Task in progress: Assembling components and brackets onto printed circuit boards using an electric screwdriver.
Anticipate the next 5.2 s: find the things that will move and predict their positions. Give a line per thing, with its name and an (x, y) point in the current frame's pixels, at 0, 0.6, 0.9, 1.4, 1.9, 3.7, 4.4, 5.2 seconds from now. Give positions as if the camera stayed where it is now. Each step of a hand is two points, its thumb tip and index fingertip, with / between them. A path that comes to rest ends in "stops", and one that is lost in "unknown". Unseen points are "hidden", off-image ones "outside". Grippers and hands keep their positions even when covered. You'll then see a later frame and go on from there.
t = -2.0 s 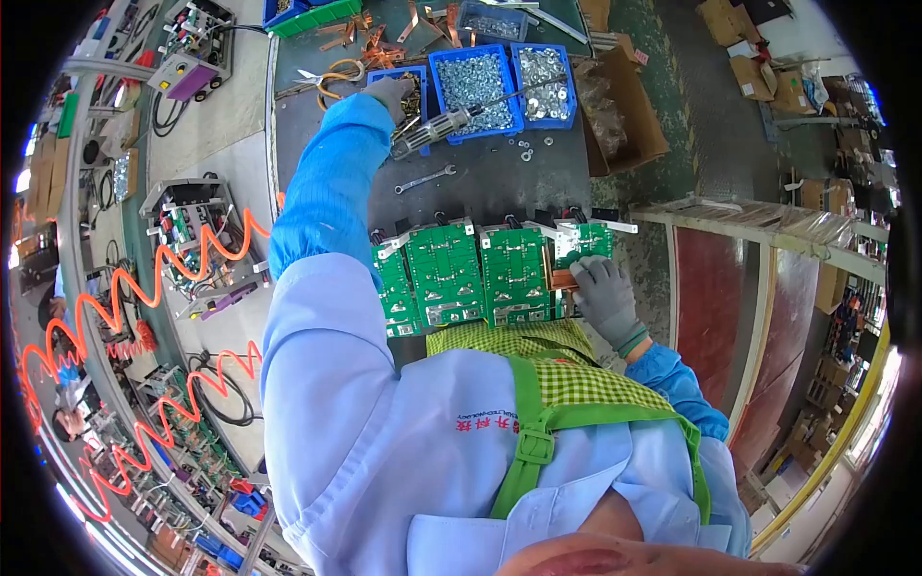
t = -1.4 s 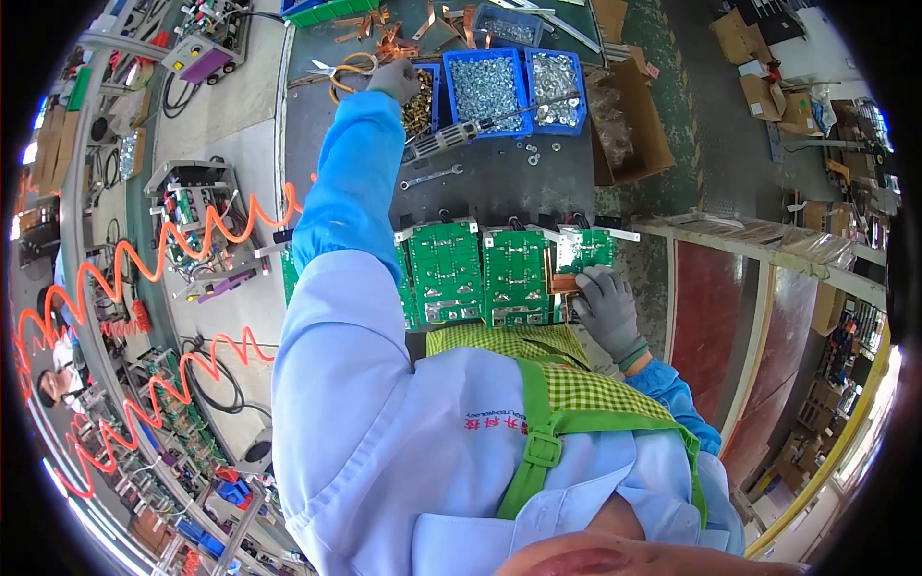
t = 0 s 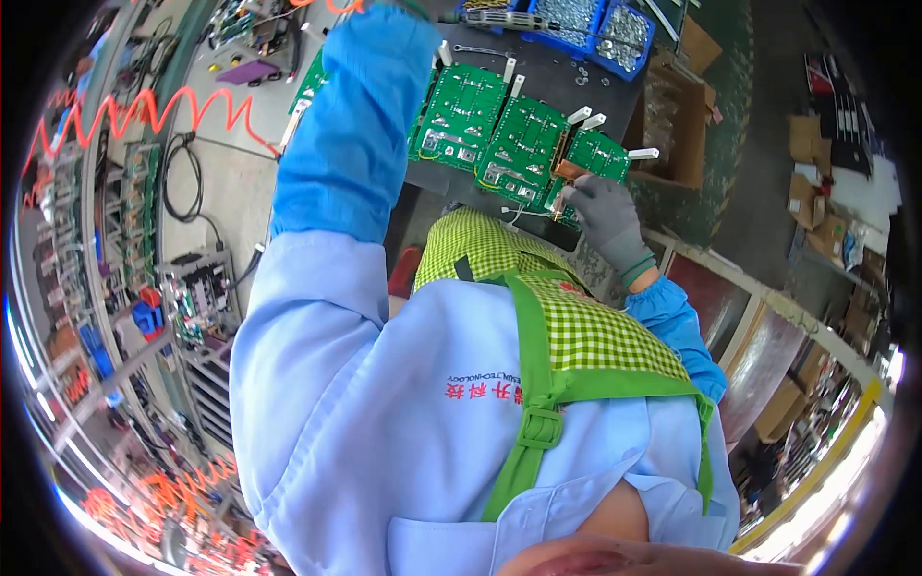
bent copper strip bracket: (571, 170) (530, 166) (398, 153) (380, 164) (366, 153) (388, 141) (378, 162) hidden
left hand: outside (353, 203)/(363, 190) (347, 168)/(359, 166) (370, 144)/(378, 130) (394, 158)/(404, 157) (379, 131)/(399, 129) (382, 147)/(389, 150) (371, 153)/(378, 156)
right hand: (582, 209)/(572, 193) (568, 147)/(574, 143) (428, 143)/(441, 144) (393, 161)/(409, 158) (377, 162)/(383, 158) (371, 174)/(374, 165) (410, 136)/(410, 112) (633, 41)/(634, 31)

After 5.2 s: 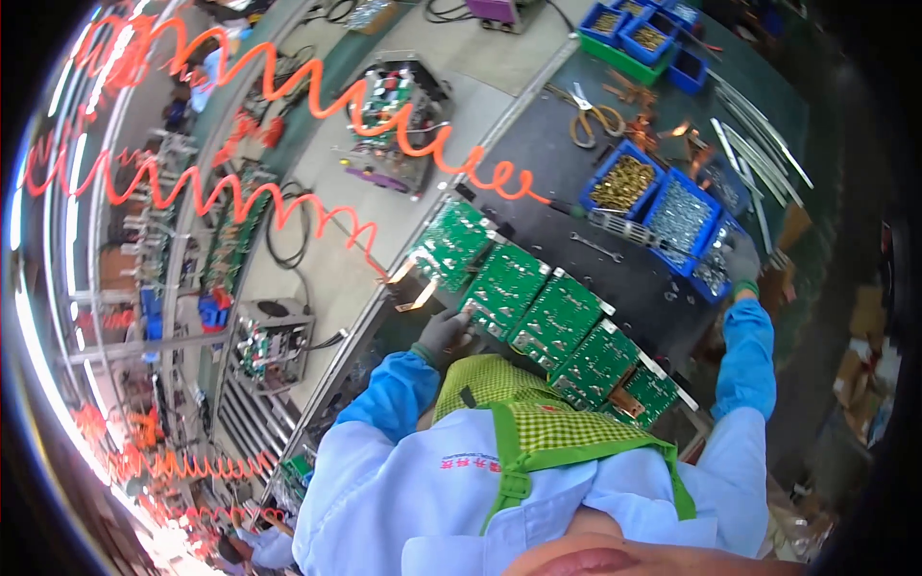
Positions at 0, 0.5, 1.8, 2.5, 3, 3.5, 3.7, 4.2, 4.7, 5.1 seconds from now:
left hand: (464, 315)/(470, 316) (463, 313)/(469, 313) (466, 312)/(471, 312) (467, 310)/(473, 310) (472, 305)/(476, 316) (481, 311)/(490, 310) stops
right hand: (725, 248)/(729, 237) (729, 246)/(731, 236) (694, 223)/(691, 212) (686, 218)/(681, 211) (544, 260)/(541, 241) (474, 305)/(475, 299) (476, 301)/(479, 293) (487, 311)/(492, 298) (485, 303)/(485, 292) (482, 305)/(477, 295)

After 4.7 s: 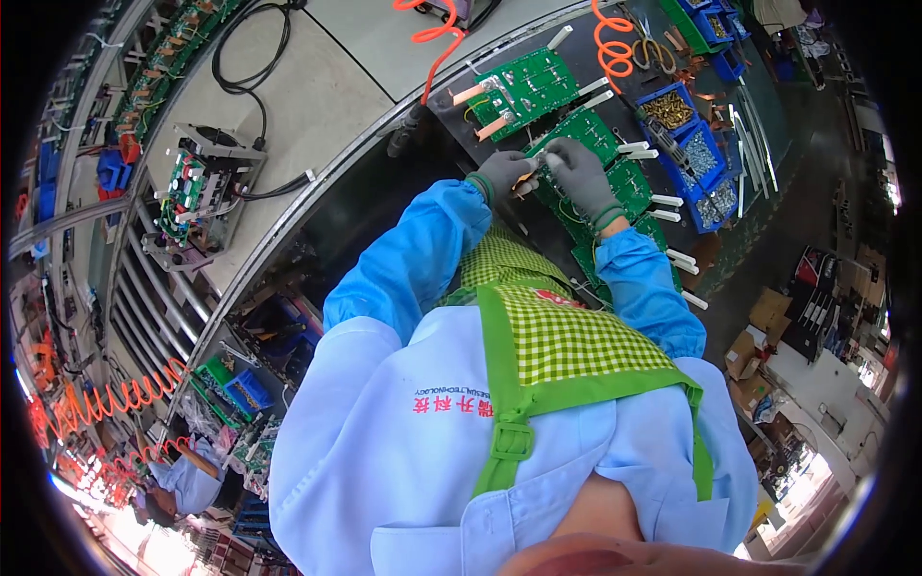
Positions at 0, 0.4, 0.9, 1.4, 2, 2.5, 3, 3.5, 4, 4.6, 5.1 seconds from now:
bent copper strip bracket: (524, 179) (518, 181) (522, 182) (523, 183) (526, 180) (513, 176) (488, 189) (483, 193) (483, 191) (488, 186) (506, 180)
left hand: (536, 162)/(536, 171) (530, 166)/(535, 169) (539, 167)/(539, 169) (539, 162)/(536, 172) (544, 161)/(541, 172) (520, 167)/(522, 173) (504, 164)/(507, 171) (498, 165)/(498, 169) (498, 167)/(499, 171) (506, 165)/(508, 168) (519, 166)/(521, 172)
right hand: (550, 161)/(551, 151) (547, 163)/(543, 150) (545, 161)/(542, 155) (548, 162)/(543, 154) (554, 166)/(552, 157) (702, 204)/(705, 193) (694, 222)/(695, 212) (703, 222)/(702, 219) (670, 231)/(673, 231) (677, 233)/(677, 232) (699, 184)/(700, 171)

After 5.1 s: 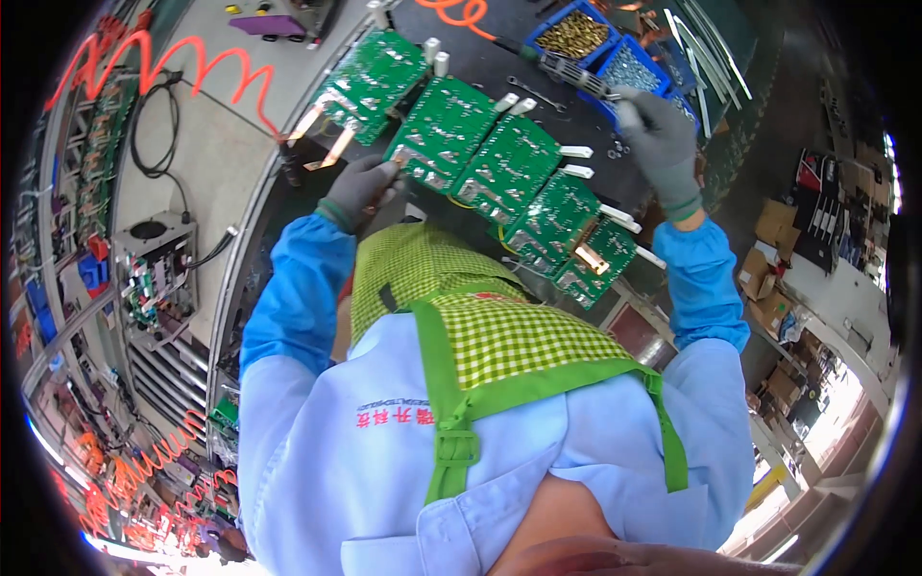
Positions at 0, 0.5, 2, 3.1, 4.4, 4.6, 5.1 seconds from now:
left hand: (393, 166)/(402, 169) (411, 160)/(419, 163) (410, 145)/(420, 159) (413, 155)/(423, 160) (417, 164)/(426, 160) stops
right hand: (612, 121)/(611, 104) (417, 157)/(416, 151) (422, 155)/(418, 147) (418, 155)/(416, 148) (418, 157)/(424, 151) (415, 155)/(419, 145) (404, 161)/(416, 149)

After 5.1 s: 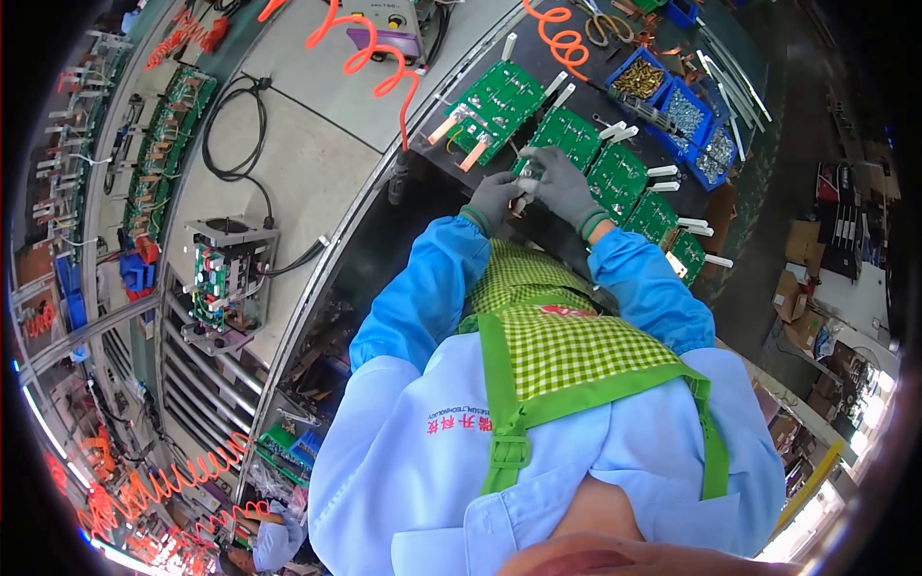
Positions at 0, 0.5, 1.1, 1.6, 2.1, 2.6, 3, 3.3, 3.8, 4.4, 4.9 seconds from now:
bent copper strip bracket: (520, 200) (520, 200) (505, 185) stops
bent copper strip bracket: (676, 265) (676, 265) (676, 265) (667, 263) (671, 258) (649, 241) (615, 228) (576, 213) (552, 208) (532, 217) (518, 223)
left hand: (520, 185)/(527, 181) (522, 184)/(528, 185) (475, 195)/(483, 189) (525, 238)/(536, 239) (546, 245)/(553, 244) (542, 233)/(546, 229) (526, 196)/(532, 198) (527, 188)/(534, 193) (537, 195)/(548, 193) (545, 192)/(543, 204) (523, 198)/(526, 207)
right hand: (523, 178)/(531, 169) (530, 185)/(535, 175) (628, 246)/(634, 240) (665, 269)/(676, 254) (674, 270)/(679, 262) (651, 253)/(654, 246) (632, 257)/(633, 246) (591, 247)/(591, 237) (570, 239)/(566, 227) (612, 207)/(617, 191) (726, 168)/(729, 164)

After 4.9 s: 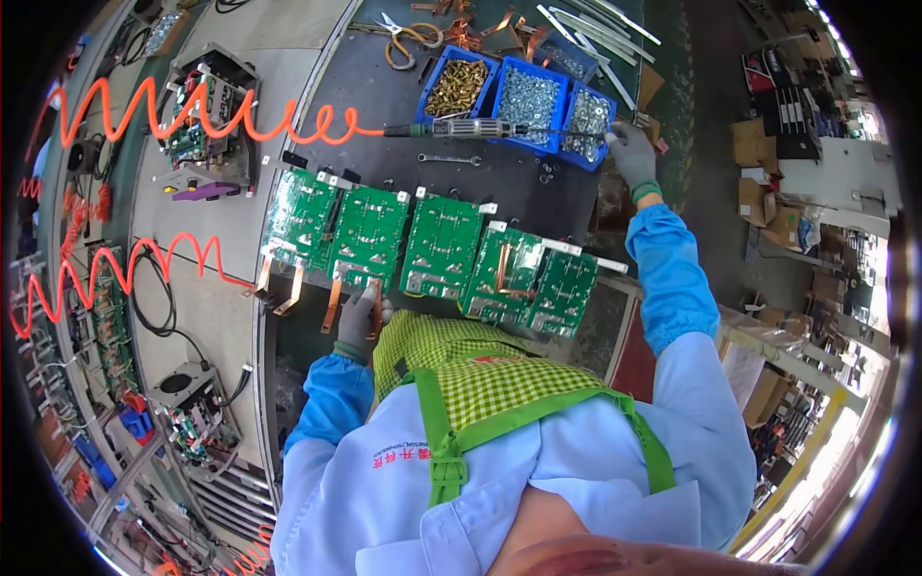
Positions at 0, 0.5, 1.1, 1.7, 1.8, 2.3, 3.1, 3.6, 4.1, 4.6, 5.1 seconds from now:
left hand: (371, 287)/(380, 291) (368, 293)/(377, 292) (365, 294)/(375, 293) (367, 291)/(377, 293) (369, 290)/(379, 293) (367, 292)/(376, 295) (377, 285)/(384, 285) (382, 283)/(390, 282) (384, 276)/(393, 278) (389, 275)/(397, 270) (389, 276)/(398, 271)
right hand: (607, 136)/(612, 127) (582, 107)/(581, 100) (579, 110)/(582, 102) (590, 111)/(589, 106) (592, 110)/(590, 104) (585, 97)/(581, 91) (533, 108)/(529, 105) (562, 95)/(563, 88) (462, 138)/(459, 124) (388, 270)/(384, 259) (394, 274)/(384, 264)

